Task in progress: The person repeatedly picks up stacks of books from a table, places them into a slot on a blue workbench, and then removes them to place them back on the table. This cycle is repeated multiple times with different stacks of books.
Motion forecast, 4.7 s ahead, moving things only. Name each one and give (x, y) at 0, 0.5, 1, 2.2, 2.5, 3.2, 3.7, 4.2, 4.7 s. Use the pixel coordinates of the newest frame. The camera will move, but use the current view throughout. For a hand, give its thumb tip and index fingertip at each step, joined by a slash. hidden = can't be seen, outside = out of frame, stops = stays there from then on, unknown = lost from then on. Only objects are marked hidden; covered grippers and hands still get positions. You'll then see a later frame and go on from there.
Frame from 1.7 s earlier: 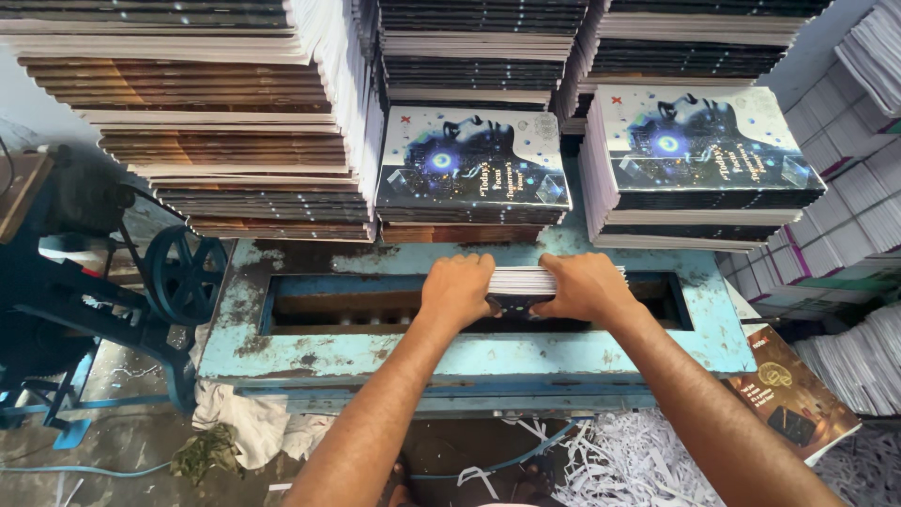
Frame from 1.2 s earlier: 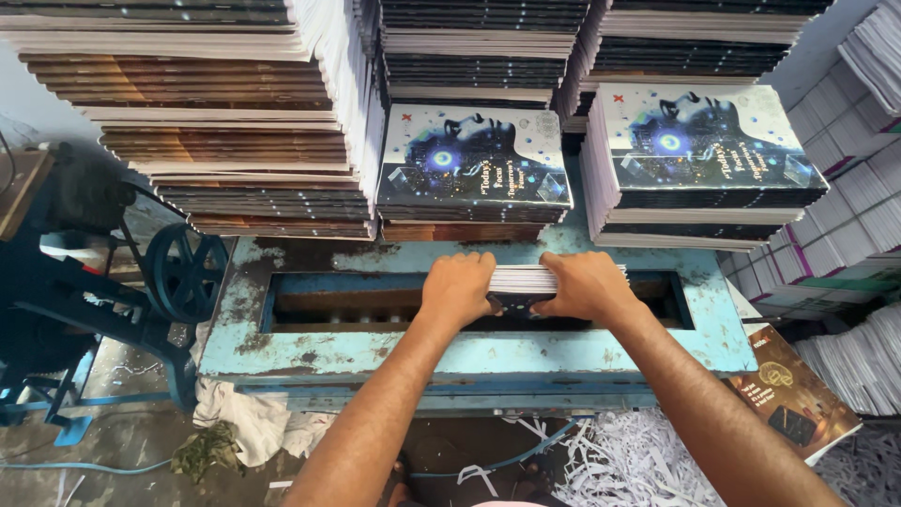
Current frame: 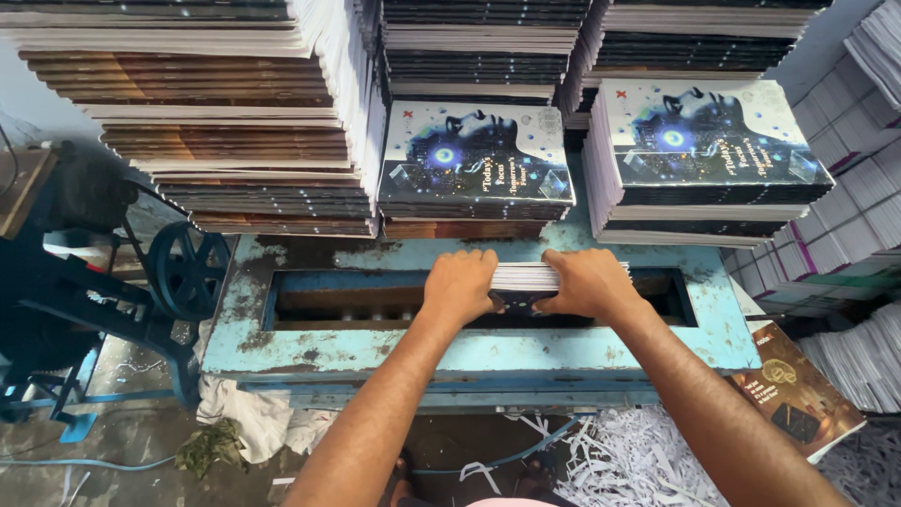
bundle of blue-and-white notebooks: (535, 283) (535, 284) (534, 282) (533, 284) (537, 287) (608, 331) (600, 338) (641, 337) (642, 345)
left hand: (501, 310)/(485, 272) (502, 310)/(485, 272) (502, 309)/(485, 271) (502, 309)/(484, 272) (509, 320)/(490, 273) (552, 278)/(545, 312) (555, 301)/(567, 311) (612, 350)/(574, 311) (624, 367)/(586, 334)
right hand: (537, 309)/(549, 264) (537, 309)/(550, 264) (537, 308)/(549, 263) (537, 308)/(531, 256) (539, 311)/(538, 275) (638, 334)/(609, 312) (669, 335)/(668, 299) (681, 370)/(651, 339) (676, 374)/(632, 345)

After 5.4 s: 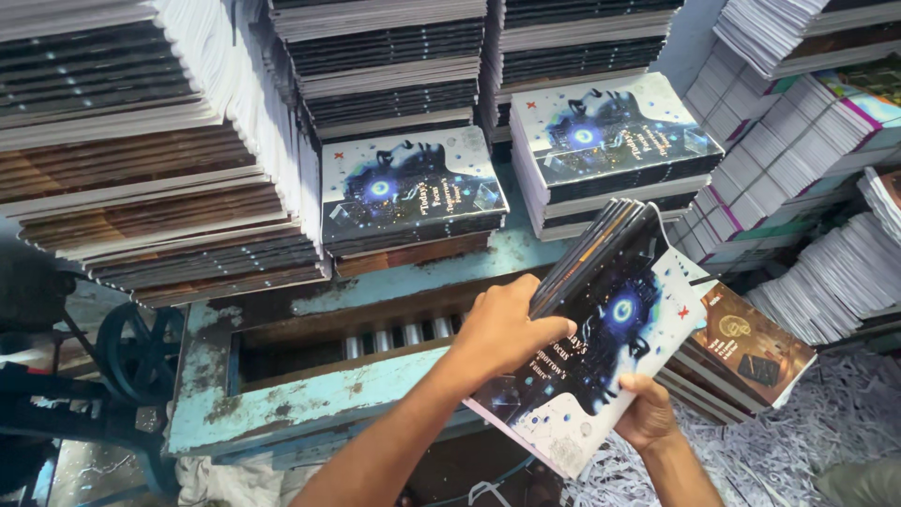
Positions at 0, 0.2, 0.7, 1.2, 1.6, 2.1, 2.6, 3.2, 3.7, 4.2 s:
bundle of blue-and-white notebooks: (591, 335) (585, 332) (645, 206) (666, 90) (633, 114) (630, 119) stops
bundle of blue-and-white notebooks: (411, 186) (411, 186) (411, 186) (411, 186) (411, 186) (411, 186) (411, 186) (409, 194) (419, 215) (441, 258)
left hand: (566, 328)/(534, 317) (565, 306)/(546, 303) (467, 183)/(492, 223) (436, 281)/(453, 294) (431, 311)/(448, 325) (422, 314)/(438, 323) (350, 288)/(322, 272) (367, 299)/(348, 268) (334, 259)/(347, 279) (374, 315)/(364, 287)
right hand: (624, 379)/(599, 351) (633, 373)/(606, 343) (685, 260)/(673, 222) (682, 107)/(676, 99) (639, 122)/(635, 125) (663, 122)/(653, 187) (534, 203)/(527, 228) (494, 188)/(490, 199) (508, 208)/(506, 216) (525, 267)/(516, 253)

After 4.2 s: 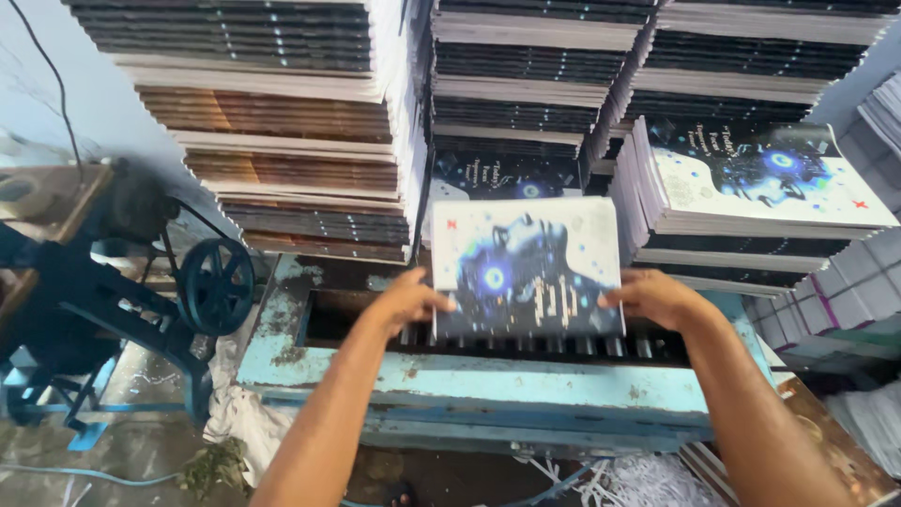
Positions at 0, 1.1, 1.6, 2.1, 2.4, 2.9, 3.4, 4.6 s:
bundle of blue-and-white notebooks: (527, 268) (562, 318) (570, 304) (581, 315) (578, 319) (582, 320) (580, 319) (381, 318)
left hand: (447, 305)/(440, 276) (527, 335)/(514, 260) (529, 333)/(537, 265) (521, 315)/(531, 300) (531, 325)/(542, 304) (555, 347)/(546, 280) (550, 338)/(538, 302) (353, 338)/(339, 310)
right hand: (604, 298)/(595, 282) (634, 337)/(629, 284) (607, 329)/(617, 268) (625, 335)/(625, 301) (630, 341)/(633, 307) (637, 327)/(646, 288) (622, 344)/(640, 295) (421, 339)/(423, 308)

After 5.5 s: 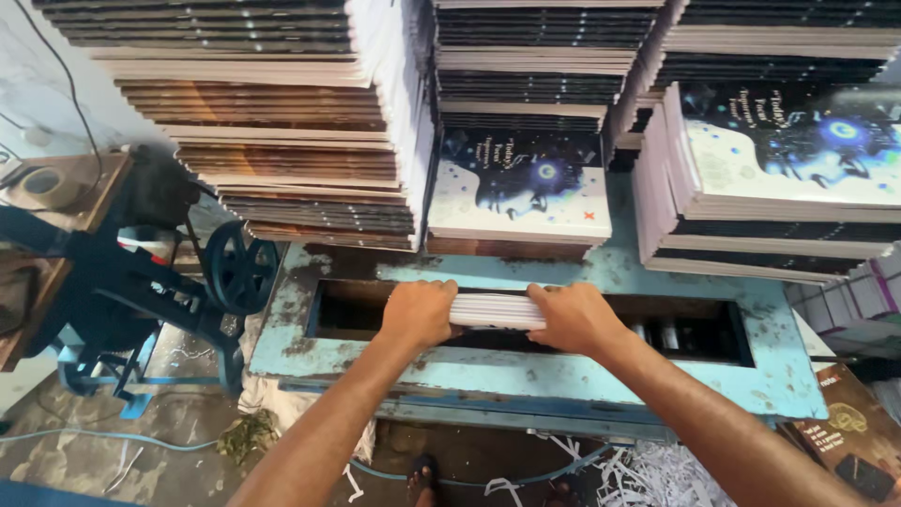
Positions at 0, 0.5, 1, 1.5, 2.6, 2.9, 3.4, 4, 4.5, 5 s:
bundle of blue-and-white notebooks: (496, 314) (551, 318) (554, 316) (556, 312) (561, 313) (560, 313) (559, 312) (555, 312) (551, 317) (551, 318)
left hand: (459, 328)/(446, 300) (508, 333)/(499, 305) (510, 326)/(504, 303) (546, 331)/(547, 286) (544, 332)/(544, 301) stops
right hand: (534, 335)/(538, 299) (587, 341)/(594, 302) (592, 339)/(599, 302) (596, 334)/(605, 297) (563, 442)/(549, 437) (563, 437)/(549, 432) (558, 423)/(546, 422) (573, 425)/(562, 418) (563, 340)/(571, 293) (552, 339)/(574, 306)

